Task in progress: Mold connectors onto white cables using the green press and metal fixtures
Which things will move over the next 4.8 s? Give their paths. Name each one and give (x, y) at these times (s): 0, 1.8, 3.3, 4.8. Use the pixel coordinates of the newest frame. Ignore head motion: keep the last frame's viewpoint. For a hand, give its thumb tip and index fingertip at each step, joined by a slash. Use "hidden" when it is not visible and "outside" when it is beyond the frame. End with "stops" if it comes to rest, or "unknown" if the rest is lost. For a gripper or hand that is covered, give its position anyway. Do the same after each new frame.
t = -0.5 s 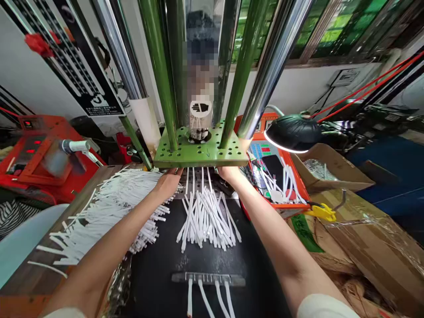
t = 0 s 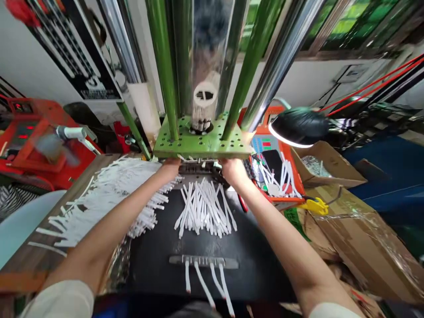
slotted metal fixture bar: (201, 163) (204, 237) (204, 237) (204, 257)
left hand: (183, 165)/(185, 161) (181, 164)/(189, 161) (132, 277)/(157, 252) (177, 257)/(178, 260)
right hand: (220, 161)/(218, 161) (208, 157)/(208, 152) (271, 286)/(249, 258) (277, 225)/(269, 217)

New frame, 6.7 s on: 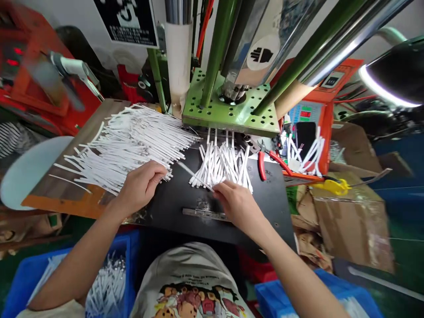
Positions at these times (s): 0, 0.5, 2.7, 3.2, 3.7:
slotted metal fixture bar: (208, 215) (217, 215) (219, 213) (202, 209) (202, 209)
left hand: (159, 172)/(165, 175) (211, 218)/(214, 219) (204, 215)/(204, 212) unknown
right hand: (217, 193)/(214, 197) (227, 222)/(220, 221) unknown

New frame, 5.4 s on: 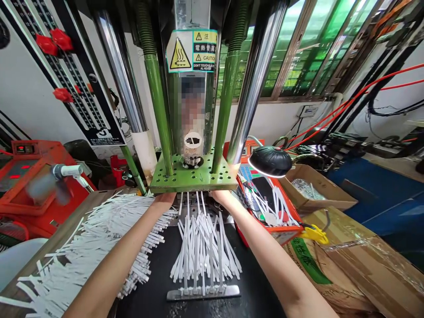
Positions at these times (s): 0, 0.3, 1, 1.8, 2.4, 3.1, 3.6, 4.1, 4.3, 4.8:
slotted metal fixture bar: (203, 292) (203, 292) (203, 292) (203, 292) outside outside outside outside stops
white plastic runner scrap: (203, 288) (203, 288) (203, 288) (203, 288) (204, 309) (303, 294) hidden hidden hidden hidden
left hand: (178, 195)/(181, 189) (177, 198)/(183, 193) outside outside outside/(180, 301) outside/(176, 316) outside (173, 245)/(171, 257) (148, 244)/(152, 252) (136, 260)/(144, 260)

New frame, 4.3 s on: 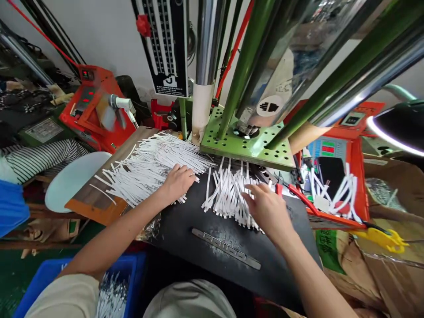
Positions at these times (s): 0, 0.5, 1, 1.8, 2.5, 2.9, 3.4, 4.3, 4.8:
slotted metal fixture bar: (226, 248) (226, 248) (226, 248) (230, 247) (226, 245) (227, 245) (225, 245) (213, 240) (219, 242)
flat white cable: hidden hidden (178, 239) (221, 250) hidden hidden (215, 247) (219, 259) (219, 259)
flat white cable: hidden hidden hidden (235, 289) (240, 306) (240, 305) (239, 308) (241, 300) (241, 300)
left hand: (188, 178)/(191, 186) (186, 185)/(193, 187) (195, 222)/(203, 222) (223, 247)/(222, 251) (223, 247)/(223, 249) (222, 249)/(219, 250) (217, 244)/(219, 245) (172, 199)/(174, 201) (199, 205)/(208, 200)
right hand: (243, 192)/(243, 190) (203, 175)/(201, 174) (202, 175)/(201, 174) (241, 252)/(234, 248) (236, 260)/(228, 254) (237, 260)/(228, 254) (235, 257)/(227, 252) (191, 193)/(188, 191) (246, 261)/(242, 261)

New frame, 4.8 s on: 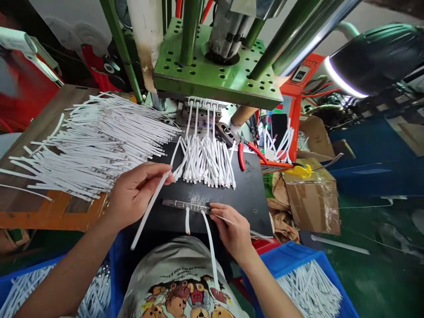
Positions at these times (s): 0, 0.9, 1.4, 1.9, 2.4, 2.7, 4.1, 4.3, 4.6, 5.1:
slotted metal fixture bar: hidden hidden hidden (207, 118) (201, 195) stops
white plastic runner scrap: (205, 104) (205, 104) (207, 109) (209, 114) (201, 193) stops
flat white cable: (150, 209) (186, 224) (188, 224) (188, 224) (188, 224) (184, 223) hidden hidden hidden hidden
flat white cable: (244, 228) (223, 232) (225, 226) (225, 226) (225, 226) (224, 234) hidden hidden hidden hidden
left hand: (162, 179)/(171, 171) (180, 209)/(186, 211) (188, 108)/(191, 100) (182, 122)/(187, 113) (170, 195)/(177, 194) (163, 208)/(174, 207) (191, 114)/(191, 111) unknown

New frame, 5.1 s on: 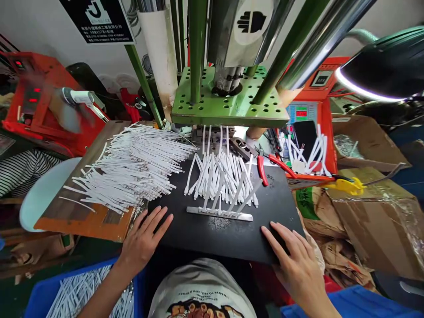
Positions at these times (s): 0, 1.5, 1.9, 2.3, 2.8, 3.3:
slotted metal fixture bar: (219, 214) (217, 227) (217, 228) (222, 232) (218, 227) (218, 227)
bunch of white cables with molded connectors: (221, 179) (221, 179) (221, 179) (221, 179) (222, 180) (244, 185)
white plastic runner scrap: (219, 210) (221, 196) (343, 261) hidden hidden hidden
left hand: (151, 229)/(174, 215) (186, 221)/(191, 228) (192, 227)/(197, 218) (211, 230)/(220, 231) (217, 171)/(205, 176) (253, 187)/(244, 174)
right hand: (276, 250)/(263, 228) (246, 183)/(235, 179) (360, 253)/(354, 244) (243, 233)/(233, 229) (228, 178)/(244, 180) (236, 195)/(241, 177)

